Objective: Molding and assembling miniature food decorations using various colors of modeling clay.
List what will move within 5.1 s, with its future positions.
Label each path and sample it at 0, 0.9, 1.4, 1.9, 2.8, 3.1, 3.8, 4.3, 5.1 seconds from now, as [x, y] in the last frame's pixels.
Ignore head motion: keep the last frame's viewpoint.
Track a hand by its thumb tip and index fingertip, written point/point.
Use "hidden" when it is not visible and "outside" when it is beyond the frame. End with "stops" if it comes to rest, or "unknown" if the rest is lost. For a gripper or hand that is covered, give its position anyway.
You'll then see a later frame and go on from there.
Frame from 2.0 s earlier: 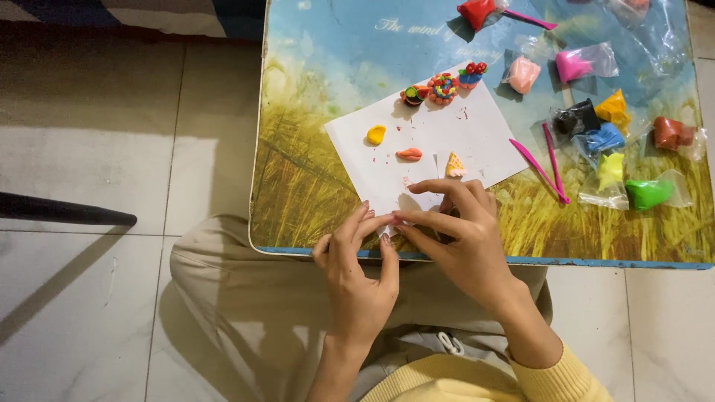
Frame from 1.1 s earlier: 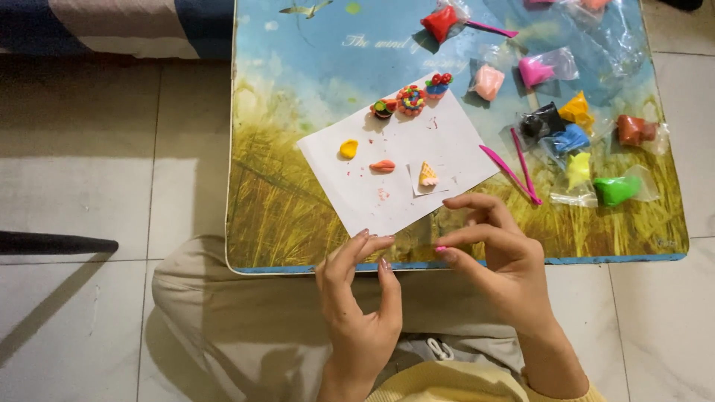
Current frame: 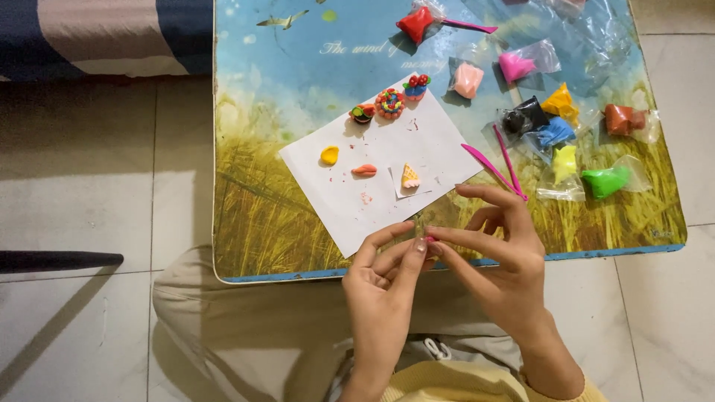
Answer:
tiny pink clay ball: [430, 240] [429, 240] [445, 186] [426, 179] [425, 182] [421, 182] stops
left hand: [422, 251]/[413, 227] [418, 243]/[410, 226] [417, 221]/[405, 196] [418, 212]/[401, 176] [416, 218]/[406, 182] [416, 218]/[407, 183] [415, 217]/[414, 185] stops
right hand: [434, 246]/[433, 226] [434, 253]/[434, 231] [444, 195]/[447, 174] [433, 186]/[426, 166] [428, 190]/[422, 171] [432, 191]/[423, 171] [437, 194]/[420, 174] [442, 204]/[430, 183] [437, 202]/[427, 182]

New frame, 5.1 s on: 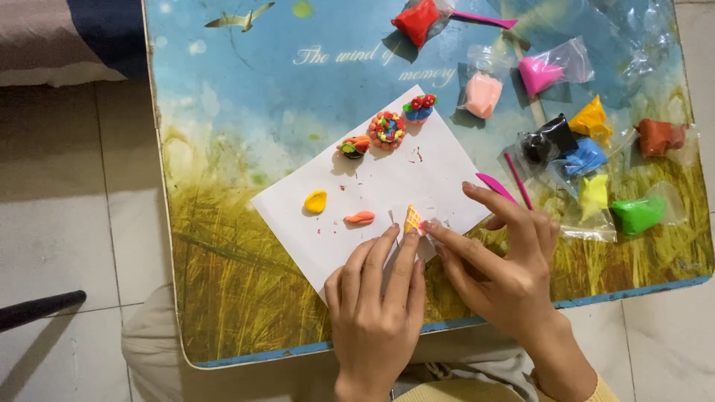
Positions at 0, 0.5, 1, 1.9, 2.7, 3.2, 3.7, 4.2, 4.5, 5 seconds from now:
clay ice cream cone: [412, 219] [412, 219] [412, 219] [426, 232] [456, 244] [472, 204] [550, 229] [567, 283] [548, 300] [467, 262]
tiny pink clay ball: [422, 227] [423, 226] [423, 226] [433, 232] [452, 209] [468, 188] [534, 206] [558, 259] [540, 279] [459, 248]
left hand: [416, 266]/[414, 233] [414, 267]/[413, 231] [413, 266]/[410, 231] [414, 275]/[394, 245] [381, 188]/[479, 191] [374, 165]/[500, 133] [367, 258]/[549, 115] [418, 209]/[602, 212] [421, 185]/[607, 263] [356, 235]/[475, 197]
right hand: [443, 243]/[431, 224] [444, 243]/[438, 220] [447, 245]/[438, 219] [419, 243]/[453, 195] [474, 261]/[478, 140] [557, 256]/[583, 122] [678, 182]/[529, 133] [684, 183]/[514, 161] [694, 201]/[528, 192] [468, 298]/[486, 235]

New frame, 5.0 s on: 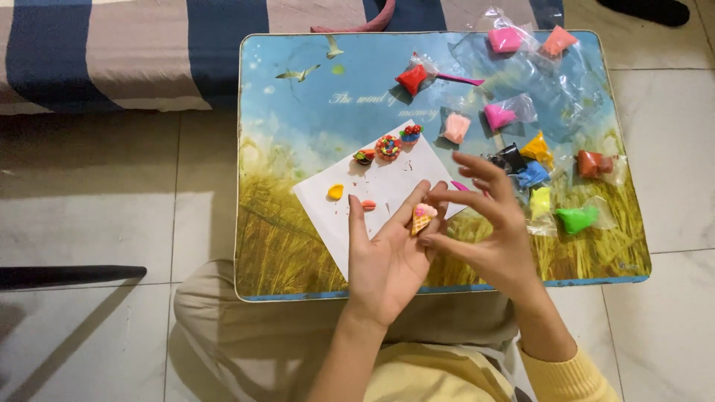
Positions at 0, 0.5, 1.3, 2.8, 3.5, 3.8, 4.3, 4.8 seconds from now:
clay ice cream cone: [422, 218] [405, 226] [432, 211] [310, 196] [309, 192] [309, 192] [314, 192] [319, 195]
tiny pink clay ball: [420, 212] [402, 221] [432, 206] hidden hidden hidden hidden hidden
small yellow clay lump: [335, 192] [335, 192] [335, 192] [335, 230] stops
left hand: [352, 195]/[432, 181] [344, 210]/[412, 194] [342, 210]/[325, 180] [342, 245]/[333, 223] [341, 244]/[332, 221] [343, 246]/[330, 221] [343, 245]/[328, 223] [339, 242]/[334, 218]
right hand: [423, 242]/[431, 196] [404, 250]/[405, 215] [427, 235]/[431, 202] [329, 204]/[310, 196] [333, 204]/[297, 183] [320, 193]/[310, 158] [311, 191]/[305, 160] [373, 202]/[367, 181]

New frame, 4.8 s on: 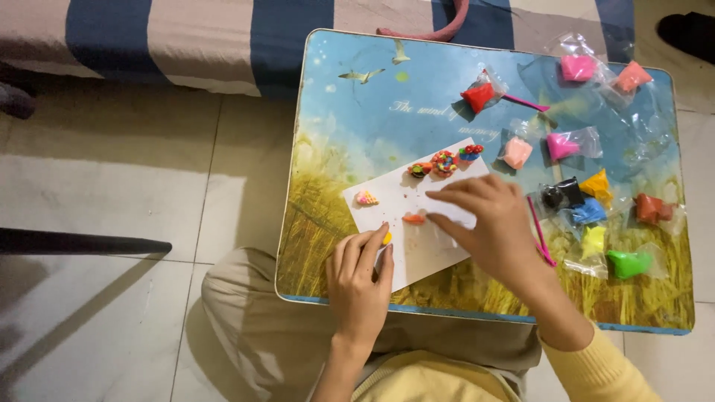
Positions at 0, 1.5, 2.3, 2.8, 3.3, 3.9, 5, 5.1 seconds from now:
small yellow clay lump: [387, 238] [512, 195] [503, 198] [503, 198] [503, 198] hidden [503, 203] [496, 206]
small coral clay lump: [413, 219] [543, 218] [526, 224] [527, 224] [525, 225] [524, 239] hidden hidden
left hand: [389, 251]/[388, 227] [516, 201]/[511, 190] [428, 176]/[430, 141] [432, 178]/[435, 145] [430, 177]/[431, 147] [503, 211]/[529, 183] [513, 214]/[519, 174] [506, 212]/[511, 175]
right hand: [431, 215]/[429, 194] [541, 221]/[543, 203] [533, 226]/[529, 211] [534, 227]/[531, 212] [533, 228]/[529, 213] [528, 244]/[535, 224] [533, 205]/[537, 190] [527, 199]/[531, 184]

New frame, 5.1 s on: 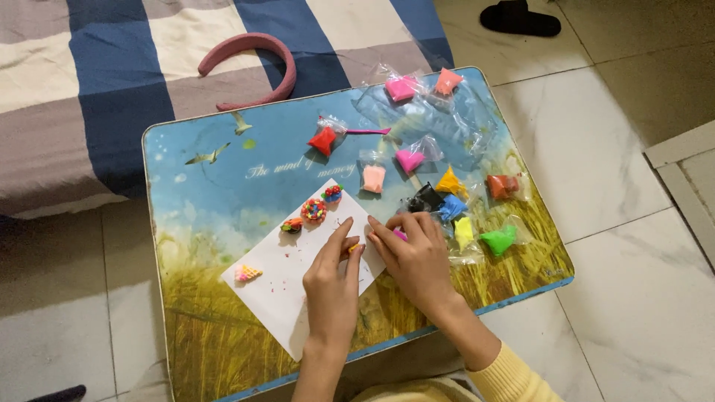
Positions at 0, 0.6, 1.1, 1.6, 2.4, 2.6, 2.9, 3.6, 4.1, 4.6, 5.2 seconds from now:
small yellow clay lump: [354, 248] hidden hidden [350, 221] stops
clear bag of magenta clay: [414, 157] [414, 157] [407, 163] [410, 167] [384, 337] [377, 342] [394, 348] [393, 338] [393, 337] [398, 331] [402, 329]
left hand: [360, 253]/[349, 219] [353, 247]/[351, 212] [352, 241]/[354, 210] [315, 289]/[308, 262] [416, 356]/[372, 318] [406, 363]/[356, 322] [398, 377]/[376, 350] [380, 367]/[370, 331] [385, 355]/[365, 302] [387, 351]/[377, 298] [396, 343]/[378, 285]
right hand: [374, 234]/[371, 220] [435, 143]/[449, 152] [421, 147]/[433, 151] [416, 159]/[431, 147] [402, 332]/[402, 296] [419, 325]/[412, 320] [404, 356]/[394, 346] [400, 344]/[390, 328] [400, 359]/[383, 340] [394, 357]/[385, 343] [401, 354]/[387, 329]

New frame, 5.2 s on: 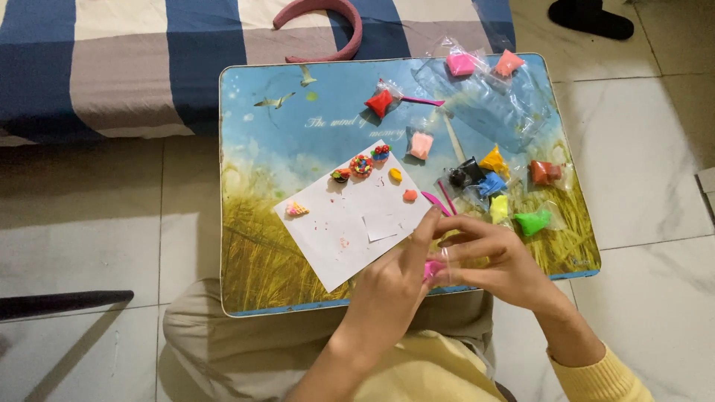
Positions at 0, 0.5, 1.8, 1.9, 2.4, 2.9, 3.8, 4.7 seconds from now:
clear bag of magenta clay: [436, 268] [425, 264] [414, 253] [411, 252] [361, 262] [340, 271] [372, 268] [376, 274]
small pinch of magenta clay: hidden [437, 254] [465, 229] [460, 234] [420, 233] [359, 201] [356, 207] [356, 207]
left hand: [433, 272]/[432, 210] [435, 265]/[419, 208] [418, 268]/[418, 220] [419, 265]/[414, 217] [394, 269]/[369, 228] [372, 273]/[351, 234] [395, 273]/[385, 232] [377, 281]/[376, 229]
right hand: [438, 281]/[428, 257] [434, 265]/[426, 260] [467, 236]/[458, 218] [464, 240]/[457, 226] [426, 236]/[422, 231] [368, 208]/[365, 199] [390, 264]/[379, 258] [377, 276]/[376, 267]

